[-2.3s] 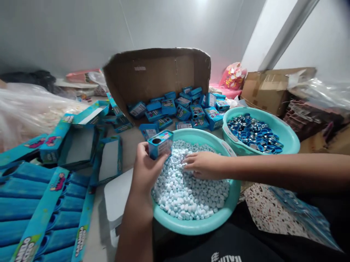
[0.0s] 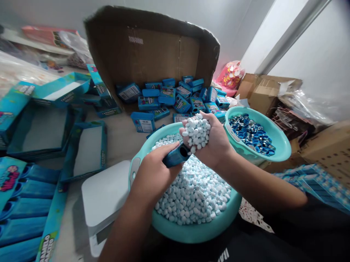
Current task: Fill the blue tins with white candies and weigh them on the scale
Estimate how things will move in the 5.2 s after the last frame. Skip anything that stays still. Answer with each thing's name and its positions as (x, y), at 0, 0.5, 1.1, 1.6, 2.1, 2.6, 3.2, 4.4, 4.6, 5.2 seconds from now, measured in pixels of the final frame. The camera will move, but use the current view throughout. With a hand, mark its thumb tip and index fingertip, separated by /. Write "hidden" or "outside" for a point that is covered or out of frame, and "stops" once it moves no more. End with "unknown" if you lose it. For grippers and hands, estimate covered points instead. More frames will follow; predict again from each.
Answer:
blue candy tin: (177, 156) (175, 156) (175, 157) (175, 157) (175, 157) (174, 158) (176, 157) (173, 158) (171, 158) (169, 147)
handful of white candies: (196, 133) (196, 135) (196, 136) (194, 139) (191, 144) (185, 148) (182, 156) hidden hidden hidden
left hand: (183, 158)/(185, 144) (183, 159)/(183, 150) (184, 159)/(185, 147) (183, 160)/(185, 146) (183, 160)/(185, 146) (183, 159)/(184, 150) (182, 159)/(183, 144) (179, 160)/(183, 145) (180, 159)/(180, 145) (178, 154)/(168, 139)
right hand: (199, 113)/(194, 117) (204, 108)/(199, 119) (207, 109)/(200, 121) (208, 105)/(199, 128) (202, 111)/(197, 132) (208, 107)/(194, 133) (201, 111)/(193, 135) (185, 148)/(175, 150) (182, 147)/(176, 148) (195, 148)/(192, 142)

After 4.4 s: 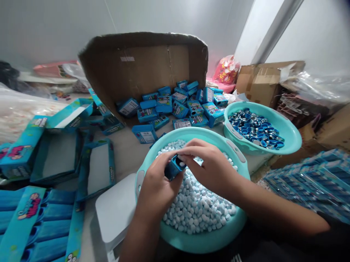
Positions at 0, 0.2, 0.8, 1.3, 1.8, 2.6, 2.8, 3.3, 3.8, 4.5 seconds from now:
blue candy tin: (174, 167) (172, 166) (169, 156) (173, 158) (175, 160) (177, 167) stops
handful of white candies: hidden hidden hidden hidden (203, 163) (183, 146) (182, 147) (175, 157) (176, 154) (178, 134)
left hand: (181, 168)/(183, 152) (182, 167)/(179, 152) (178, 162)/(167, 148) (179, 164)/(171, 151) (179, 167)/(174, 151) (182, 171)/(183, 153) (182, 170)/(182, 153) (182, 169)/(184, 158) (182, 169)/(181, 152) (182, 170)/(181, 163)
right hand: (183, 156)/(174, 159) (179, 156)/(174, 158) (195, 153)/(193, 146) (198, 206)/(191, 175) (194, 174)/(192, 168) (173, 129)/(181, 132) (174, 129)/(181, 132) (178, 131)/(182, 142) (185, 124)/(187, 146) (197, 98)/(184, 136)

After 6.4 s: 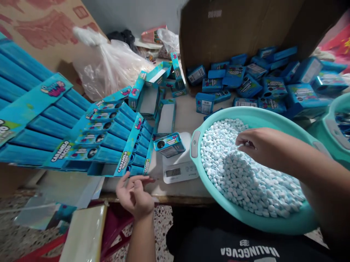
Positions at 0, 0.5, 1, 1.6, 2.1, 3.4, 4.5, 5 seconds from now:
left hand: (140, 181)/(128, 174) (138, 180)/(132, 178) (146, 165)/(141, 164) (155, 168)/(139, 163) (156, 165)/(147, 159) (154, 163)/(151, 160) (153, 164)/(150, 160) (157, 161)/(145, 154)
right hand: (241, 147)/(241, 151) (239, 145)/(238, 147) (196, 139)/(200, 143) (164, 144)/(160, 143) (218, 146)/(207, 139) unknown

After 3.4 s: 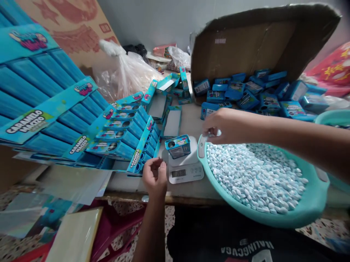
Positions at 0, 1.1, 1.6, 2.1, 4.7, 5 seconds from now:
blue candy tin: (178, 147) (178, 147) (178, 147) (207, 137) (81, 177) (99, 171)
left hand: (163, 162)/(159, 159) (162, 162)/(158, 159) (166, 159)/(155, 153) (201, 147)/(208, 131) (96, 162)/(65, 166) (121, 155)/(92, 160)

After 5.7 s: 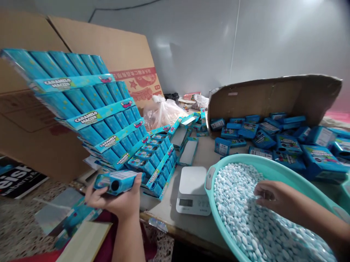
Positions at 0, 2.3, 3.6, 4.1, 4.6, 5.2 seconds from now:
blue candy tin: (118, 181) (141, 176) stops
bunch of small round blue metal lids: hidden outside (267, 205) (268, 197) (270, 194) (258, 220)
left hand: (143, 174)/(108, 191) (194, 195)/(187, 176) (172, 135)/(163, 132) (174, 137)/(165, 134) (174, 137)/(166, 133) (222, 198)/(237, 201)
right hand: (256, 199)/(261, 201) (348, 189)/(343, 190) (260, 195)/(249, 199) (260, 190)/(251, 193) (261, 187)/(255, 189) (241, 221)/(234, 216)

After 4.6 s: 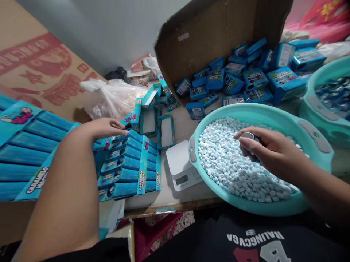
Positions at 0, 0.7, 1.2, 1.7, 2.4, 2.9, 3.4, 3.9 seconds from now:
bunch of small round blue metal lids: (249, 142) (243, 174) (247, 167) (249, 163) (250, 171) (251, 161) (251, 165) (234, 169)
left hand: (136, 126)/(123, 126) (204, 174)/(219, 171) (125, 139)/(117, 130) (135, 134)/(130, 125) (180, 164)/(183, 160) (129, 149)/(118, 145) unknown
right hand: (239, 140)/(235, 143) (228, 186)/(221, 180) (232, 175)/(225, 171) (233, 167)/(225, 163) (234, 178)/(220, 166) (237, 165)/(224, 159) (234, 172)/(224, 160) (240, 170)/(225, 165)

